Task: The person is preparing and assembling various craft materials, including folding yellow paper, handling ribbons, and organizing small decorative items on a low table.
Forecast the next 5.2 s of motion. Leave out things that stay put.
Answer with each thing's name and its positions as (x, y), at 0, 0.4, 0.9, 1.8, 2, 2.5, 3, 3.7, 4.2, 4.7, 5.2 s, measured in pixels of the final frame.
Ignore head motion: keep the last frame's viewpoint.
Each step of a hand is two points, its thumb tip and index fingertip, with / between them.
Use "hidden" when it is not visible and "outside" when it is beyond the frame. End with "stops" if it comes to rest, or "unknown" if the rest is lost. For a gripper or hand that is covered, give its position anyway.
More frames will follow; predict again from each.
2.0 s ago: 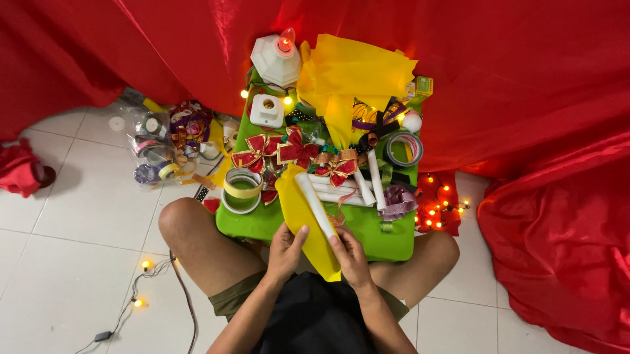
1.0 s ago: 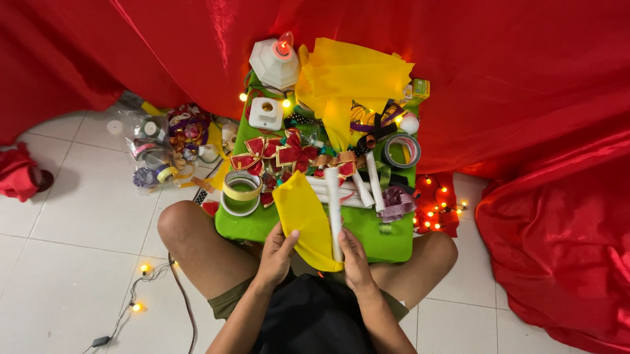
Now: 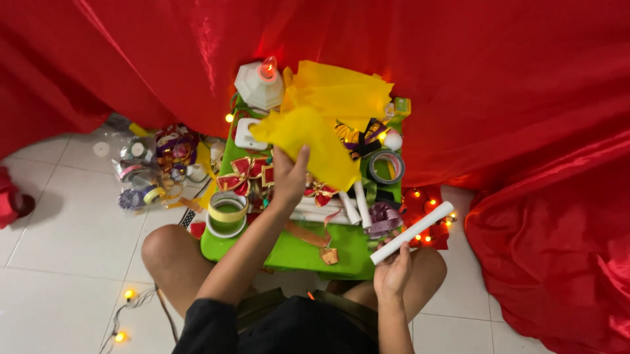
yellow fabric strip: (307, 144) (329, 68) (327, 81) stops
long white tube: (411, 233) (414, 236) (386, 222) (406, 215) (423, 220) (428, 221) (312, 237) (266, 220) stops
pink glitter ribbon: (384, 221) (384, 221) (384, 221) (384, 221) (384, 221) (384, 221) (384, 221) (384, 221) (372, 223) (381, 187) (266, 142)
left hand: (305, 150)/(297, 137) (342, 88)/(314, 90) (259, 176)/(256, 168) (270, 237)/(273, 236) (270, 238)/(273, 235) (268, 234)/(272, 231) (314, 258)/(316, 245) (269, 232)/(273, 227) stops
right hand: (406, 244)/(396, 232) (409, 249)/(397, 236) (378, 241)/(376, 235) (402, 230)/(409, 224) (429, 232)/(422, 223) (423, 240)/(428, 226) (314, 268)/(321, 245) (365, 245)/(373, 205) (379, 237)/(376, 220) (385, 201)/(385, 183) (330, 153)/(326, 132)

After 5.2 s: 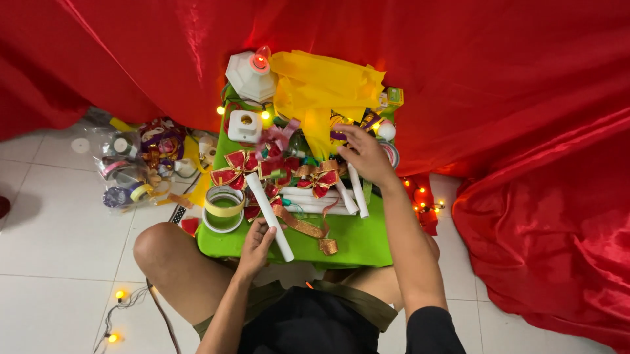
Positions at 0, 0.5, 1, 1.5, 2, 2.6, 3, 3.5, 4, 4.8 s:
green glitter ribbon: (367, 192) (368, 185) (370, 179) (357, 167) (406, 180) (436, 176) (453, 147) (490, 137) (443, 58) (299, 144)
right hand: (338, 148)/(333, 127) (367, 186)/(363, 183) (376, 177)/(375, 164) (356, 167)/(356, 158) (428, 175)/(427, 168) (498, 158)/(505, 158) (509, 127)/(518, 126) (593, 113)/(601, 107) (530, 24)/(541, 5) (320, 137)/(312, 130)

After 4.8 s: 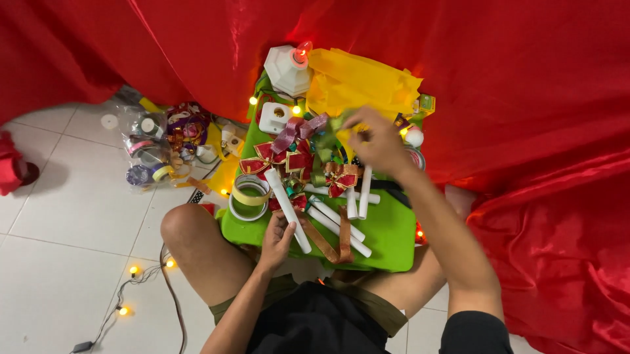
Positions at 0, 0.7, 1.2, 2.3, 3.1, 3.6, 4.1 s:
long white tube: (287, 210) (279, 208) (280, 208) (330, 219) (391, 221) stops
green glitter ribbon: (330, 141) (319, 158) stops
left hand: (295, 223)/(295, 213) (286, 220)/(285, 211) (286, 220)/(286, 213) (332, 240)/(329, 229) (328, 269)/(329, 244) (333, 260)/(338, 246) (336, 254)/(337, 249)
right hand: (353, 135)/(346, 128) (310, 196)/(309, 197) (320, 194)/(320, 190) (336, 265)/(338, 239) (392, 247)/(400, 236) (364, 246)/(366, 236) (353, 262)/(357, 245)

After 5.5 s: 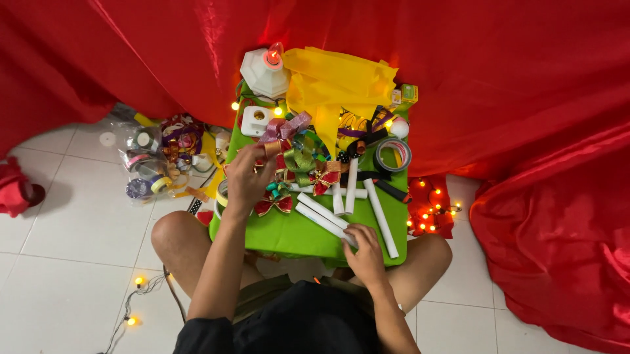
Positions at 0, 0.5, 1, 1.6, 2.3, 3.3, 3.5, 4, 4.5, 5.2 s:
yellow fabric strip: (340, 71) (340, 71) (340, 71) (340, 71) (340, 71) (340, 71) (340, 71) (340, 71) (352, 74) (329, 229)
copper glitter ribbon: (272, 149) (264, 148) (255, 149) stops
white tube: (326, 223) (326, 225) (345, 246) (396, 222) (387, 216) stops
white tube: (326, 213) (326, 215) (347, 237) (402, 216) (393, 208) stops
left hand: (275, 151)/(270, 158) (278, 179)/(278, 172) (297, 225)/(304, 221) (298, 227)/(305, 223) (316, 215)/(321, 212) (308, 223)/(313, 221) (305, 231)/(309, 231) (298, 232)/(303, 231) (295, 235)/(302, 235) (291, 231)/(294, 218)
right hand: (344, 239)/(344, 231) (347, 245)/(351, 223) (365, 268)/(368, 246) (393, 246)/(413, 233) (377, 233)/(387, 222) (337, 204)/(350, 189) (347, 167)/(353, 154) (343, 94)/(363, 90) (386, 95)/(393, 74) (385, 242)/(394, 234)

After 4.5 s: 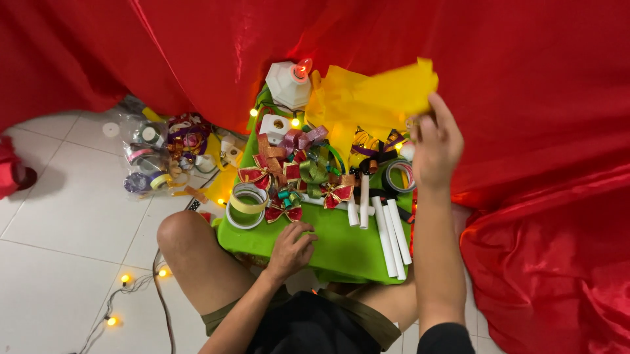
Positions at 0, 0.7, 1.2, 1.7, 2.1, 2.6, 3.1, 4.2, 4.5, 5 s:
yellow fabric strip: (392, 90) (340, 236) (331, 241) (337, 256) (335, 240) (339, 253) (326, 242) (348, 257) (350, 268) (357, 279)
left hand: (308, 239)/(315, 240) (302, 234)/(305, 222) (288, 231)/(294, 219) (280, 261)/(277, 269) (301, 239)/(305, 230) (327, 246)/(325, 253) (329, 249)/(332, 242) (362, 293)/(355, 278) (357, 278)/(354, 264) (355, 274)/(352, 267)
right hand: (424, 115)/(431, 96) (393, 254)/(402, 247) (384, 253)/(385, 244) (405, 256)/(402, 267) (391, 254)/(392, 261) (393, 255)/(394, 263) (391, 259)/(390, 254) (355, 270)/(363, 261) (360, 278)/(362, 267) (365, 284)/(366, 265)

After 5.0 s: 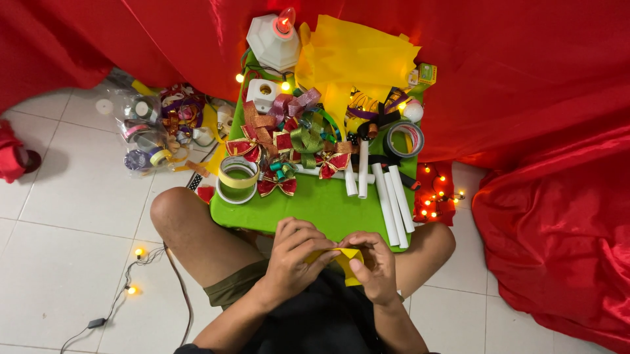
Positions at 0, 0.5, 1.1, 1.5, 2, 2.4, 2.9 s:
yellow fabric strip: (340, 258) (341, 258) (335, 255) (333, 246) (335, 254) (331, 239) (328, 215)
left hand: (338, 252)/(334, 246) (339, 255)/(336, 252) (335, 252)/(333, 245) (330, 244)/(334, 241) (321, 235)/(322, 234) (331, 274)/(330, 265) (326, 244)/(335, 230)
right hand: (351, 262)/(352, 242) (345, 258)/(351, 251) (345, 254)/(348, 249) (336, 251)/(344, 246) (335, 254)/(340, 249) (354, 242)/(357, 236) (351, 244)/(355, 232)

